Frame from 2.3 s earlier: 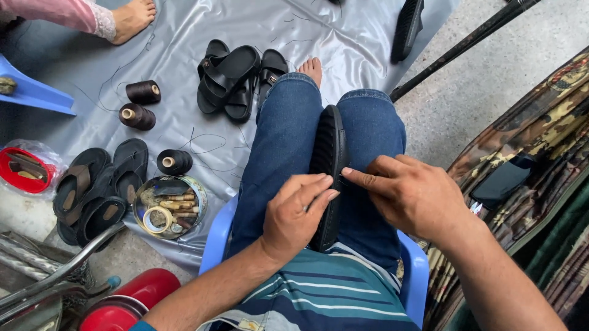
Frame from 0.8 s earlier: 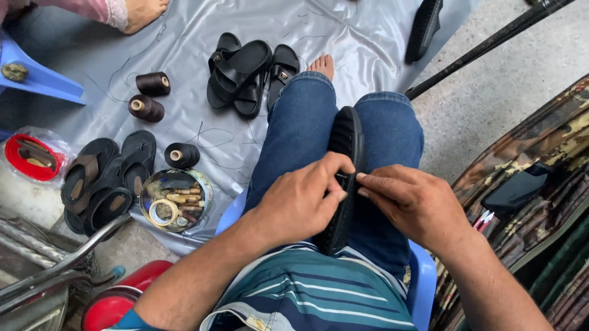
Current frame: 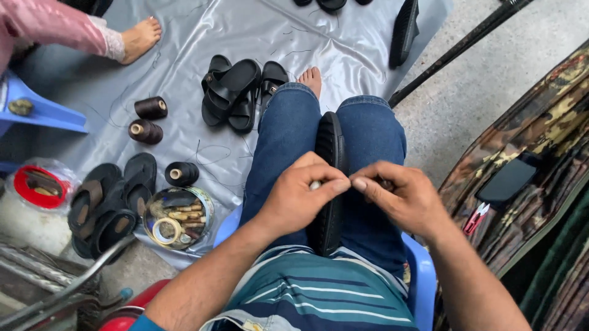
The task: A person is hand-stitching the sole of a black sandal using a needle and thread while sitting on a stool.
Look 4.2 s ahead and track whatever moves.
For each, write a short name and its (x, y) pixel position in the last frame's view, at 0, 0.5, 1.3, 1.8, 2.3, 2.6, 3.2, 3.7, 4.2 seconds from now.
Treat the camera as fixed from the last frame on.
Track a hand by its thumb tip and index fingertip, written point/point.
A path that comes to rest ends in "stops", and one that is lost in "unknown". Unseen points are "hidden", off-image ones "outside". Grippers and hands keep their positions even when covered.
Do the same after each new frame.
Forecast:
stitching awl needle: (380, 183) (373, 178) (362, 171) (377, 176) (348, 173) (348, 173) (345, 174) (336, 172) (336, 170)
small white thread bobbin: (315, 185) (289, 177) (294, 198) (300, 199) (306, 200) (305, 205) (283, 201) (267, 199) hidden
left hand: (344, 182)/(346, 180) (321, 209)/(328, 205) (324, 201)/(326, 166) (237, 155)/(251, 158) (334, 195)/(327, 170) (334, 196)/(328, 173) (335, 198)/(335, 179) (290, 198)/(295, 194) (318, 178)/(318, 159)
right hand: (358, 189)/(355, 176) (428, 153)/(426, 149) (349, 168)/(347, 163) (367, 197)/(357, 167) (367, 180)/(344, 170) (370, 181)/(344, 171) (361, 182)/(344, 174) (353, 180)/(346, 173) (352, 181)/(344, 172)

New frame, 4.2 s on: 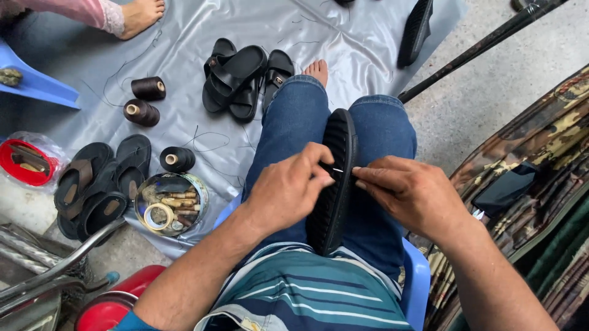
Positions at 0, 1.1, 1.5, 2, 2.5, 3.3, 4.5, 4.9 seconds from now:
black sandal with ribbed sole: (333, 180) (338, 182) (335, 181) (334, 183) (346, 189) (332, 190) (324, 176) (321, 175)
stitching awl needle: (346, 172) (397, 187) (389, 182) (380, 176) (371, 171) (363, 207) (342, 175) (340, 175)
small white thread bobbin: hidden (315, 171) (316, 180) (301, 172) (297, 181) (291, 194) hidden (299, 198)
left hand: (328, 179)/(330, 159) (346, 176)/(347, 174) (343, 182)/(342, 183) (331, 205)/(332, 202) (333, 216)/(347, 228) (338, 217)/(333, 161) (328, 196)/(323, 174) (326, 187)/(320, 175)
right hand: (362, 184)/(354, 174) (367, 186)/(359, 185) (363, 194)/(359, 197) (450, 158)/(460, 176) (363, 170)/(360, 160) (341, 200)/(341, 198) (363, 186)/(339, 175) (363, 184)/(337, 171)

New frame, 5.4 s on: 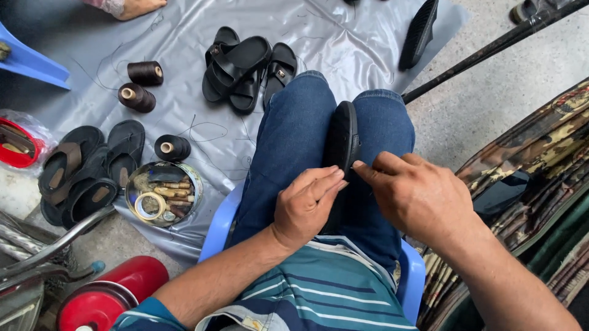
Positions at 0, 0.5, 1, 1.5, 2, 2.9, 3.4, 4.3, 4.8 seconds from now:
stitching awl needle: (356, 168) (352, 164) (352, 168) (364, 170) (395, 192) (376, 178) (385, 159) (363, 164) (361, 162)
small white thread bobbin: (309, 189) (310, 186) (311, 182) hidden hidden (290, 161) (301, 167) (322, 178) (318, 188)
left hand: (343, 184)/(344, 171) (344, 182)/(348, 172) (336, 185)/(346, 178) (323, 180)/(360, 153) (353, 177)/(357, 170) (321, 177)/(333, 156) (347, 207)/(347, 164) (345, 186)/(340, 164) (345, 182)/(341, 165)
right hand: (380, 184)/(355, 170) (368, 177)/(359, 166) (367, 182)/(359, 164) (387, 192)/(367, 163) (390, 202)/(375, 159) (373, 185)/(373, 160) (365, 161)/(361, 156) (387, 179)/(361, 160) (386, 176)/(359, 157)

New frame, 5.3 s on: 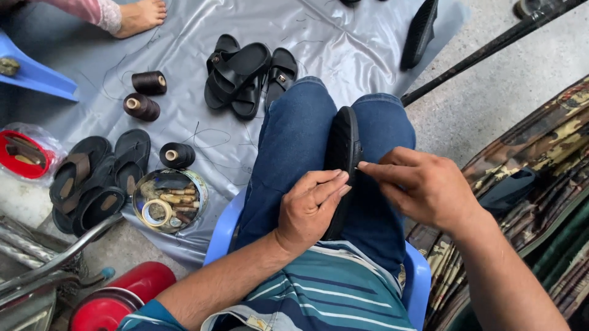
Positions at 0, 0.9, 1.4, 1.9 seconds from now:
stitching awl needle: (361, 168) (358, 168) (374, 169) hidden
left hand: (344, 189)/(347, 175) (339, 186)/(347, 182) (332, 179)/(363, 157) (362, 179)/(370, 160)
right hand: (382, 181)/(359, 165) (375, 181)/(362, 164) (398, 191)/(375, 160) (418, 194)/(386, 160)

